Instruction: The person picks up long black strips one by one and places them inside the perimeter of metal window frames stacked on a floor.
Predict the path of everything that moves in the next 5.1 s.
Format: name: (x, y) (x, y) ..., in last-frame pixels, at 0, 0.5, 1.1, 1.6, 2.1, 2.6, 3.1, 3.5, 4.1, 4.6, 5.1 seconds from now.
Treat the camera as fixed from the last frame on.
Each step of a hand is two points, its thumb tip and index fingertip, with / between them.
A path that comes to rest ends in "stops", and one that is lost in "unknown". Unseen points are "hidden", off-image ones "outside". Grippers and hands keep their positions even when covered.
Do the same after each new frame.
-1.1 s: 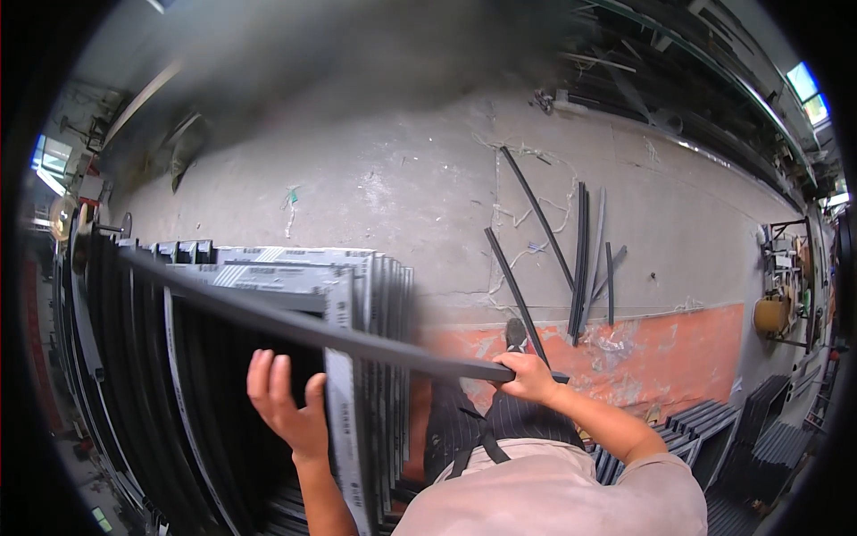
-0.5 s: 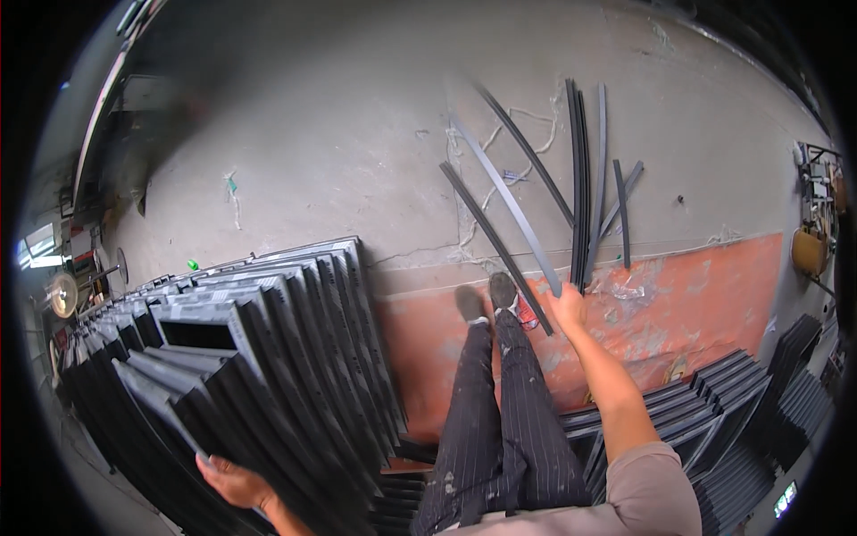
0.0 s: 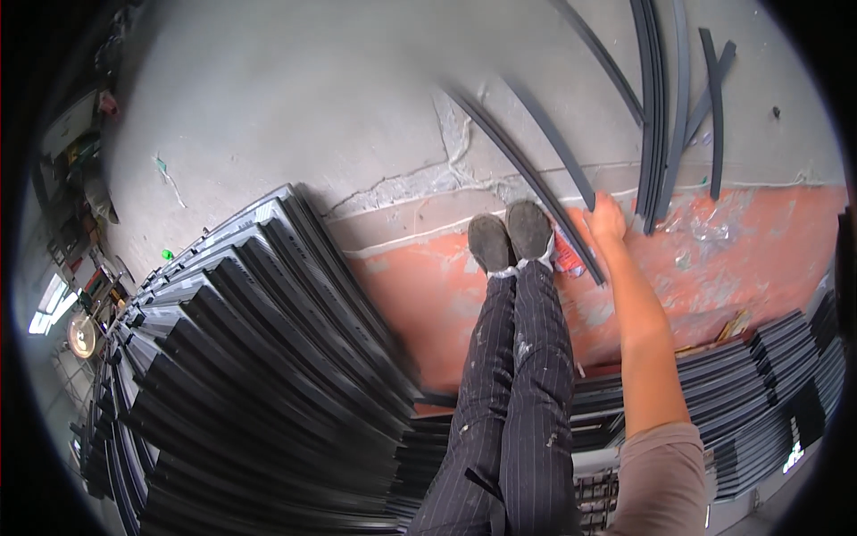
long dark grey strip: (553, 138) (475, 57) stops
long black strip: (533, 177) (514, 157) (673, 470) outside outside outside outside outside outside outside outside
right hand: (587, 212)/(597, 200) (545, 215)/(557, 202) (687, 367)/(710, 328) unknown

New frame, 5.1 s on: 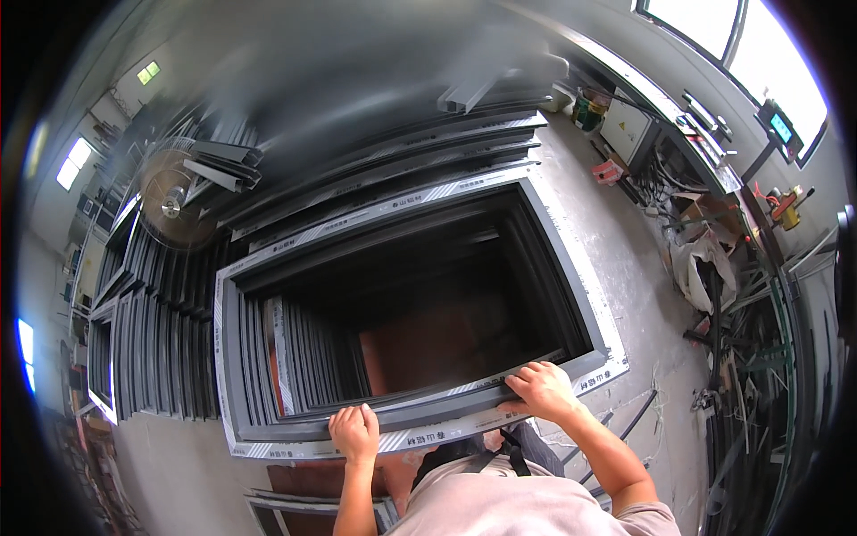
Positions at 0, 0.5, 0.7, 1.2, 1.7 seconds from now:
long black strip: (435, 406) (471, 396) (536, 386) (679, 376) (711, 341)
left hand: (365, 408)/(365, 419) (371, 379)/(371, 395) (438, 363)/(427, 383) (664, 336)/(648, 352) (726, 328)/(718, 331)
right hand: (503, 407)/(514, 383) (534, 399)/(550, 372) (598, 385)/(614, 365) (694, 391)/(708, 378) (711, 363)/(718, 354)

